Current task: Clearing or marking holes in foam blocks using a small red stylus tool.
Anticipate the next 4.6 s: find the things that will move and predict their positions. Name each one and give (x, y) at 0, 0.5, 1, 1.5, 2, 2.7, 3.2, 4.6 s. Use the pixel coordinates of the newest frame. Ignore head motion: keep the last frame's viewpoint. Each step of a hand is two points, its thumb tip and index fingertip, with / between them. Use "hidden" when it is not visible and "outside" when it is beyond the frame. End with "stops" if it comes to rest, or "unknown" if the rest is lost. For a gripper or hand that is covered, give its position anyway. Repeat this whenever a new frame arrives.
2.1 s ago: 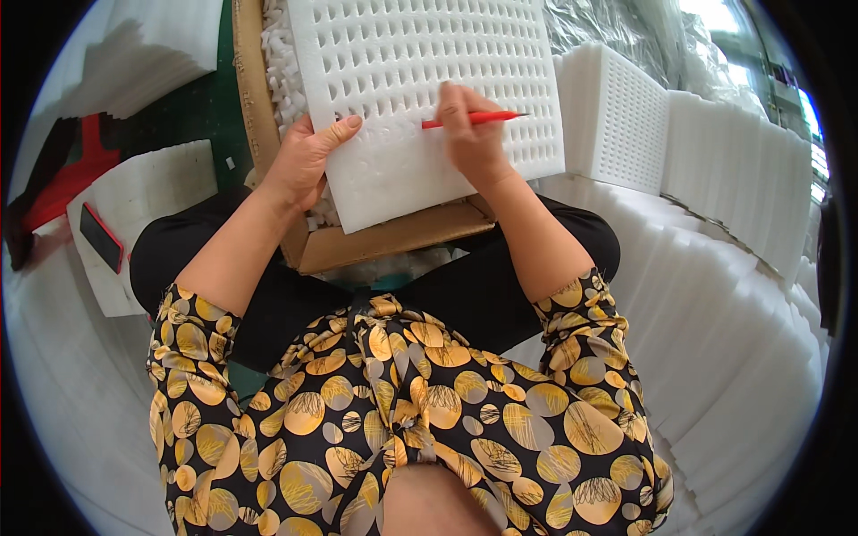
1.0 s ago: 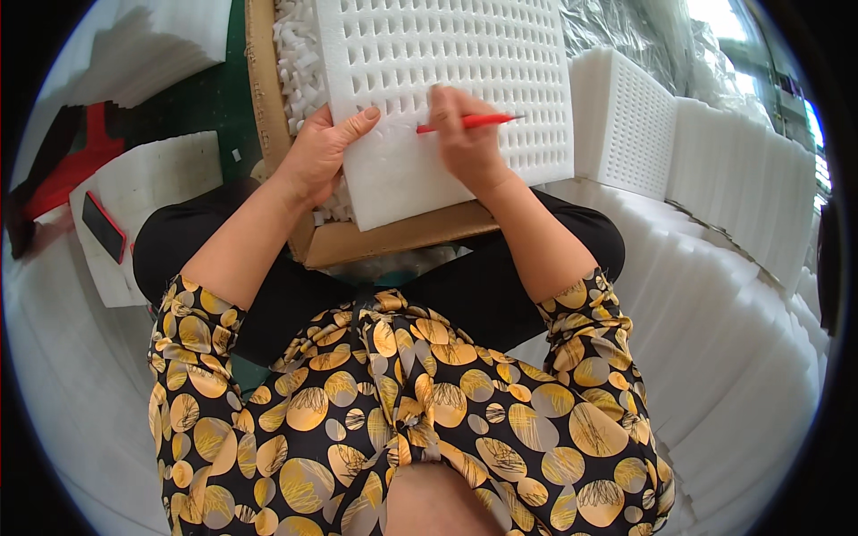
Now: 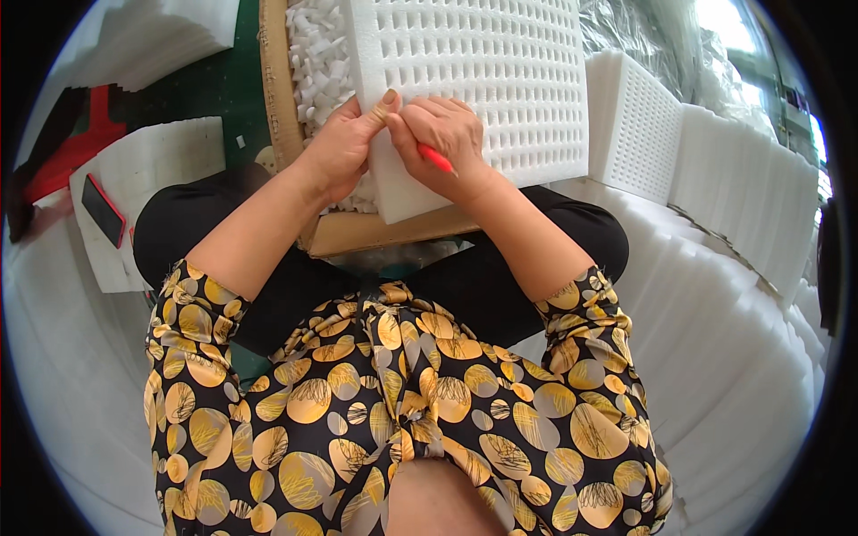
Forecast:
red stylus tool: (436, 158) (450, 129) (515, 119) (468, 143) (461, 134) (443, 152) (482, 124) (518, 119)
white perforated foam sheet: (476, 83) (472, 80) (457, 74) (466, 78) (466, 77) (470, 80) (470, 77) (462, 63)
left hand: (389, 97)/(402, 102) (382, 90)/(393, 98) (378, 101)/(380, 96) (383, 106)/(383, 99) (377, 99)/(385, 99) (381, 99)/(391, 99) (388, 93)/(400, 98) (372, 83)/(380, 88)
right hand: (413, 104)/(424, 132) (432, 98)/(432, 132) (500, 86)/(489, 124) (447, 100)/(459, 128) (430, 108)/(443, 135) (410, 114)/(428, 137) (402, 119)/(418, 140) (503, 88)/(495, 125)

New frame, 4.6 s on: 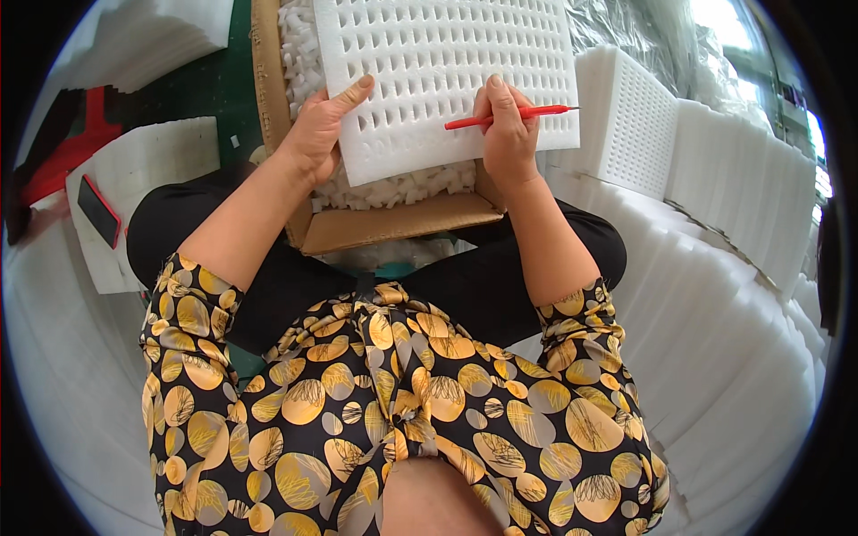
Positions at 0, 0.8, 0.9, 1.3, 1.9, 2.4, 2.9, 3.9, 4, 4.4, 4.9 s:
red stylus tool: (511, 115) (468, 135) (498, 122) (479, 131) (445, 156) (405, 192) (430, 176) (467, 147) (483, 148) (485, 147) (489, 154)
white perforated foam sheet: (453, 60) (451, 66) (452, 65) (456, 68) (458, 75) (463, 75) (456, 69) outside outside outside outside
left hand: (363, 83)/(371, 88) (369, 92)/(370, 90) (370, 92)/(370, 89) (374, 93)/(376, 89) (381, 96)/(384, 90) (381, 98)/(382, 93) (388, 93)/(388, 89) (393, 75)/(404, 56) (401, 89)/(411, 68) (403, 84)/(416, 65) (330, 35)/(349, 16)
right hand: (494, 85)/(488, 122) (425, 111)/(438, 138) (419, 112)/(435, 138) (405, 120)/(423, 143) (406, 129)/(419, 153) (378, 140)/(391, 159) (380, 140)/(398, 159) (462, 114)/(454, 92) (471, 114)/(468, 89) (480, 116)/(476, 90) (482, 121)/(472, 100)

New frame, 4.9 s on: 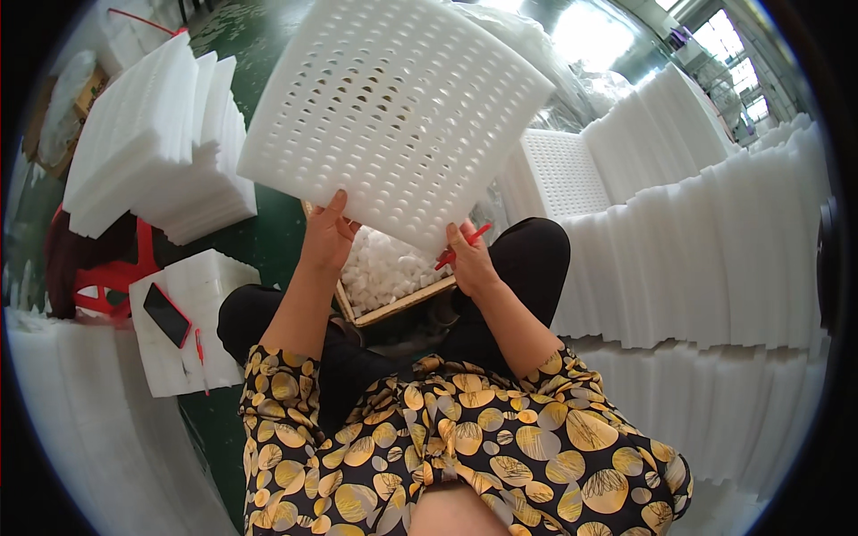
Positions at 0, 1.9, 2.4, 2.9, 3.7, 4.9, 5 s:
red stylus tool: (463, 247) (594, 209) (538, 162) (538, 176) (555, 197) (497, 119) (497, 113)
white perforated foam sheet: (395, 118) (625, 173) (590, 160) (582, 164) (578, 162) (571, 146) (570, 151)
right hand: (449, 225)/(439, 215) (594, 185)/(586, 187) (531, 163)/(527, 163) (545, 186)/(547, 179) (559, 208)/(566, 190) (509, 127)/(510, 115) (508, 122)/(511, 112)

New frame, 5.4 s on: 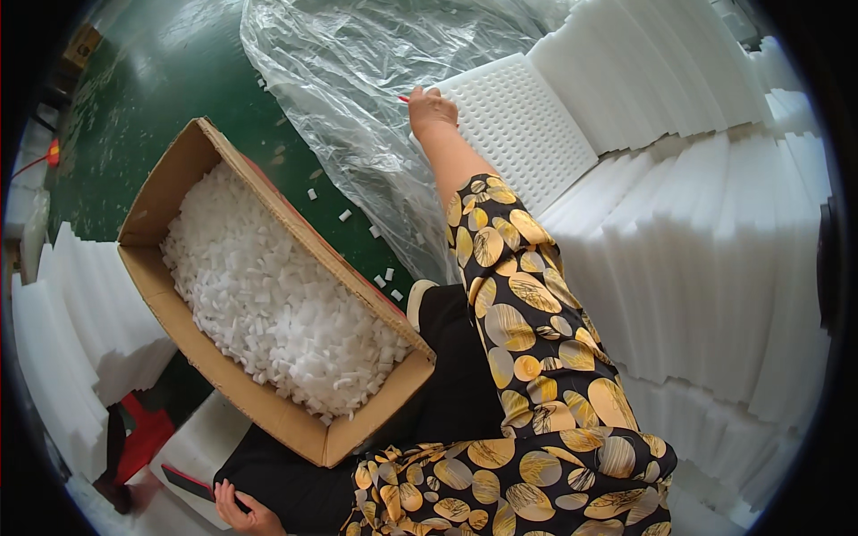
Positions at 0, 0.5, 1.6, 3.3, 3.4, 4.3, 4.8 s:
red stylus tool: (406, 99) (462, 112) (367, 257) (408, 324) (413, 318) (423, 282) (401, 393)
white perforated foam sheet: (512, 134) (503, 143) (533, 207) stops
white pre-cut foam sheet: (46, 375) (46, 375) hidden (230, 380) (246, 376) (282, 361) (298, 374)
left hand: (237, 496)/(231, 486) (246, 492)/(239, 485) (64, 417)/(52, 421) (246, 477)/(241, 461) (260, 468)/(256, 453) (265, 454)/(259, 429) (291, 441)/(285, 417)
right hand: (423, 106)/(423, 99) (442, 111)/(436, 89) (361, 270)/(352, 260) (407, 296)/(370, 306) (406, 303)/(373, 310) (394, 302)/(393, 284) (380, 370)/(368, 394)

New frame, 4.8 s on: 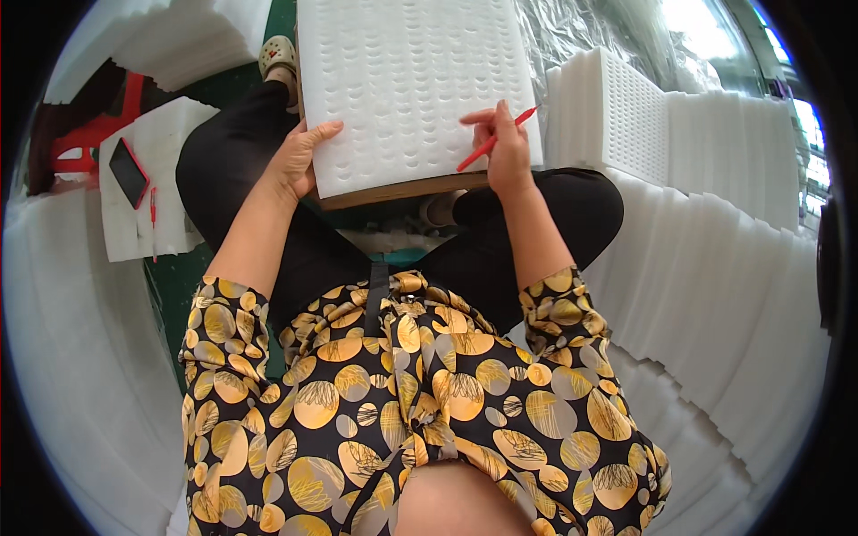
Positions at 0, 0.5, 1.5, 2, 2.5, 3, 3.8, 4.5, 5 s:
red stylus tool: (496, 138) (473, 165) (471, 145) (496, 126) (457, 119) (467, 110) (480, 131) (472, 155) (460, 169)
white pre-cut foam sheet: (416, 80) (424, 99) (427, 93) (430, 95) (430, 92) (428, 93) (428, 89) stops
left hand: (341, 128)/(344, 120) (355, 144)/(354, 136) (360, 149)/(357, 138) (362, 148)/(359, 134) (364, 147)/(363, 134) (364, 145)/(363, 132) (365, 141)/(364, 129) stops
right hand: (504, 103)/(469, 121) (442, 144)/(454, 167) (459, 125)/(464, 149) (468, 105)/(466, 131) (453, 93)/(454, 120) (449, 86)/(453, 118) (440, 113)/(446, 141) (445, 134)/(455, 162) (428, 145)/(442, 171)

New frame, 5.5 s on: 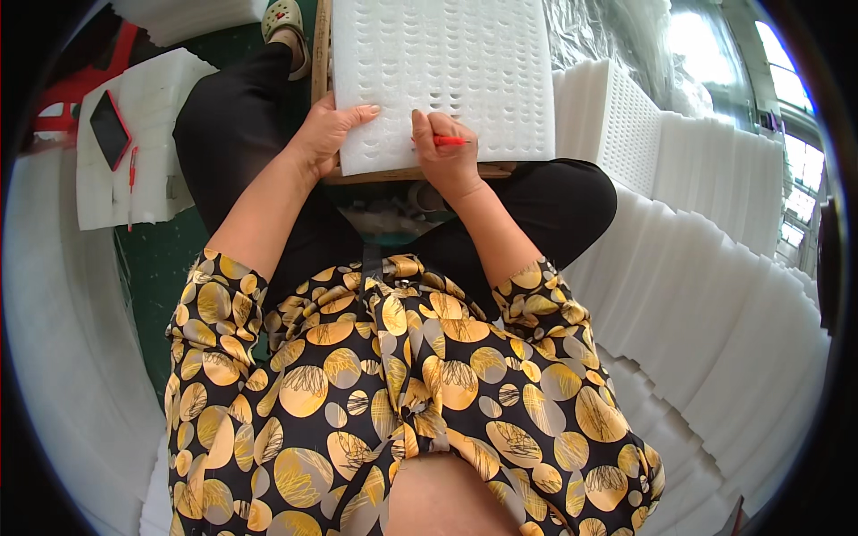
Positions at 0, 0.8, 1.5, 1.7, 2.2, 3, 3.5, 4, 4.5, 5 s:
red stylus tool: (444, 141) (446, 116) (449, 92) (472, 80) (474, 81) (460, 78) (431, 105) (440, 111) (455, 129) (436, 147)
left hand: (374, 112)/(373, 100) (377, 116)/(377, 100) (380, 114)/(381, 97) (379, 115)/(380, 95) (379, 114)/(379, 94) (385, 112)/(386, 90) (387, 112)/(387, 90) (383, 100)/(382, 89) (383, 93)/(383, 90) (384, 90)/(385, 91)
right hand: (432, 116)/(441, 144) (433, 93)/(439, 122) (440, 68)/(445, 101) (447, 57)/(451, 91) (455, 51)/(459, 88) (420, 58)/(425, 90) (417, 75)/(426, 105) (420, 89)/(431, 119) (420, 106)/(431, 136) (412, 118)/(425, 145)

